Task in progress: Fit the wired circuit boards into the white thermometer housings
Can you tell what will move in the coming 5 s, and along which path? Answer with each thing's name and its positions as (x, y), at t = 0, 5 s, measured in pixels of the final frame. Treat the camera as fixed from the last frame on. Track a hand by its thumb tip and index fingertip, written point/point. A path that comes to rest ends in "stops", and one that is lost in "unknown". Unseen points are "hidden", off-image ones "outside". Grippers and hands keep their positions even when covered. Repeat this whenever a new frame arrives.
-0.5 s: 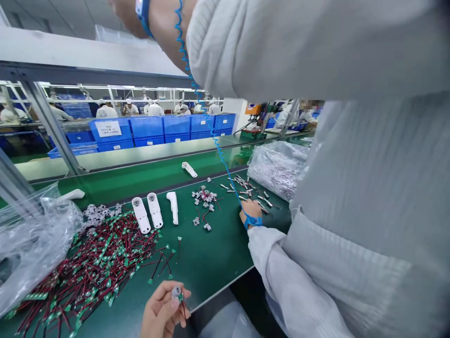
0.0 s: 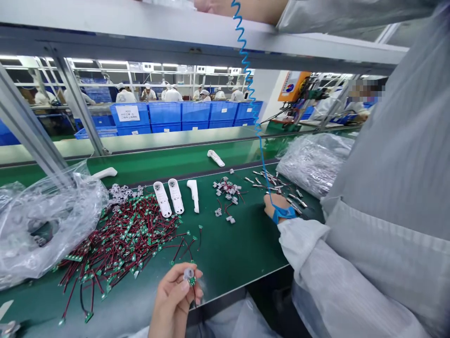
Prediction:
gray plastic sensor holder with circuit board: (190, 276) (189, 250)
left hand: (191, 278)/(194, 266) (181, 238)/(191, 242)
right hand: (253, 195)/(253, 192) (193, 256)/(187, 244)

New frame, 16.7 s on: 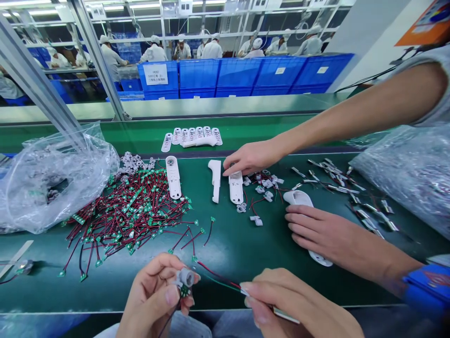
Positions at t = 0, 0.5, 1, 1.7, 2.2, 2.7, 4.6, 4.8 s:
gray plastic sensor holder with circuit board: (184, 281) (203, 263) (200, 262) (197, 261) (206, 272) (206, 287) (193, 305) (193, 311)
metal sensor tube with wires: hidden (226, 247) (197, 290) (175, 270) (177, 285) (191, 291) hidden (180, 329)
left hand: (178, 285)/(183, 268) (206, 270)/(208, 253) (174, 276)/(180, 286) (168, 267)/(179, 298) (169, 287)/(181, 304) (176, 295)/(190, 302) (168, 304)/(191, 323) (179, 306)/outside

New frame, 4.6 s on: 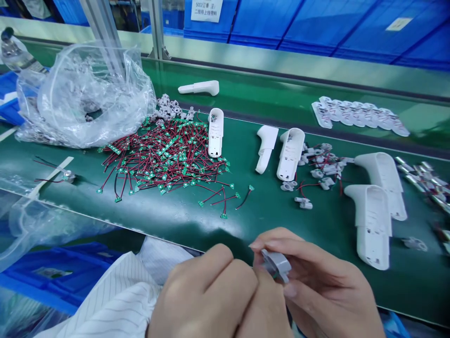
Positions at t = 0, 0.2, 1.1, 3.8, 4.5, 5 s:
gray plastic sensor holder with circuit board: (276, 265) (270, 269) (241, 249) (259, 195) hidden hidden
white thermometer housing: (215, 132) (215, 132) (215, 132) (256, 228) (291, 299) (271, 308)
left hand: (252, 254)/(267, 279) (250, 258)/(266, 293) (254, 251)/(264, 253) (246, 192)/(257, 180) (300, 203)/(271, 224) (271, 208)/(257, 218)
right hand: (279, 276)/(270, 243) (271, 280)/(272, 242) (305, 259)/(288, 267) unknown

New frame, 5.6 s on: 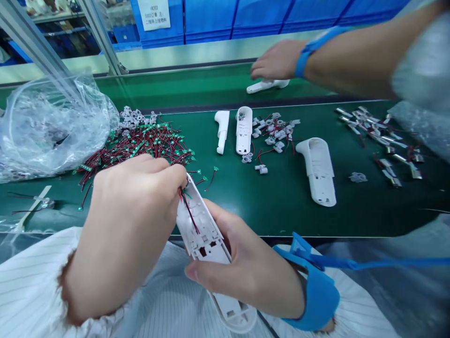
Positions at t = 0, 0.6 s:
white thermometer housing: (210, 251) (218, 230)
left hand: (183, 177)/(177, 197) (196, 183)/(187, 153)
right hand: (186, 264)/(176, 224) (197, 248)/(182, 193)

